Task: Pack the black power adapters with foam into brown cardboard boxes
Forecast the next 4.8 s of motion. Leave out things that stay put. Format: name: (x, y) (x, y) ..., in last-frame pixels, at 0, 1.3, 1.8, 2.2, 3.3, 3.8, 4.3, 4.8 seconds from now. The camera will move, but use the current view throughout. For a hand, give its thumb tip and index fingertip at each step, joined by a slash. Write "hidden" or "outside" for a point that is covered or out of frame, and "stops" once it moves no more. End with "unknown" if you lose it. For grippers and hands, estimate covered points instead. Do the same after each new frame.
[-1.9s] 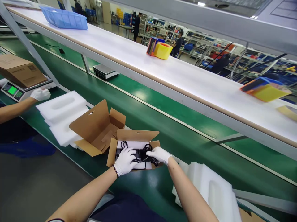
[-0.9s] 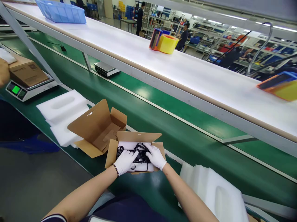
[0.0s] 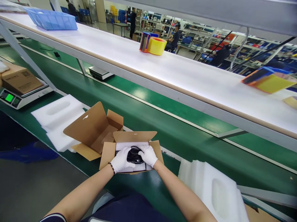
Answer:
black power adapter with coiled cable: (135, 156) (138, 155) (130, 153) (141, 153) hidden hidden hidden hidden
brown cardboard box with printed lid: (131, 155) (134, 152) (134, 152) (136, 150) (132, 158) (132, 155) (132, 155) (135, 156)
left hand: (135, 164)/(134, 149) (134, 158)/(138, 152) (118, 159)/(117, 146) (137, 163)/(140, 154) (127, 163)/(130, 153) (118, 164)/(118, 153) (122, 165)/(126, 161) (134, 154)/(132, 143)
right hand: (140, 152)/(137, 146) (143, 157)/(142, 150) (144, 158)/(142, 149) (157, 154)/(157, 148) (149, 168)/(152, 158) (146, 167)/(147, 158) (146, 168)/(143, 163) (132, 170)/(131, 164)

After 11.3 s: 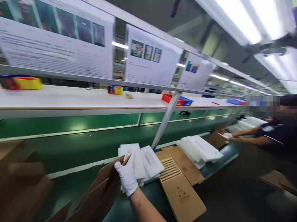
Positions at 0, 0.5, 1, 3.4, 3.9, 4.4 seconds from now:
brown cardboard box with printed lid: (95, 197) (48, 214) outside (59, 208) (63, 207) (50, 209)
right hand: (115, 162)/(132, 150) (81, 183)/(81, 166) (78, 194)/(84, 181) (83, 196)/(89, 193) (95, 181)/(103, 174) (56, 175)/(52, 176)

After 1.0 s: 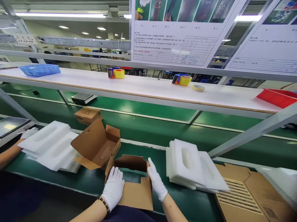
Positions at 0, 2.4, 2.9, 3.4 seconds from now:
brown cardboard box with printed lid: (130, 182) (134, 168) (133, 168) (130, 166)
left hand: (122, 181)/(122, 173) (120, 166)/(119, 163) unknown
right hand: (149, 168)/(149, 159) (150, 170)/(150, 170) (155, 164)/(160, 161) (134, 145)/(131, 145)

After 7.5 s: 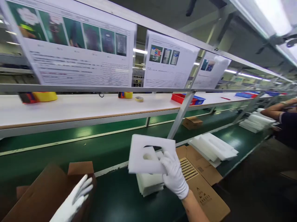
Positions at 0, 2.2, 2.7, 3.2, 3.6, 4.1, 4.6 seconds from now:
brown cardboard box with printed lid: (60, 194) (66, 193) stops
white foam sheet with split oval cutout: hidden hidden (172, 159) (136, 193) (110, 217) outside (141, 157)

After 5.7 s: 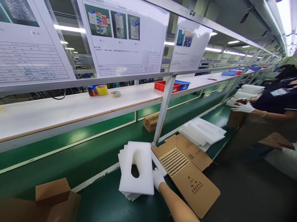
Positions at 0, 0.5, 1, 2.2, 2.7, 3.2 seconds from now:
white foam sheet with oval cutout: hidden (162, 189) outside outside outside (53, 215)
right hand: (153, 176)/(148, 171) (167, 210)/(160, 192) outside outside outside/(36, 203) outside

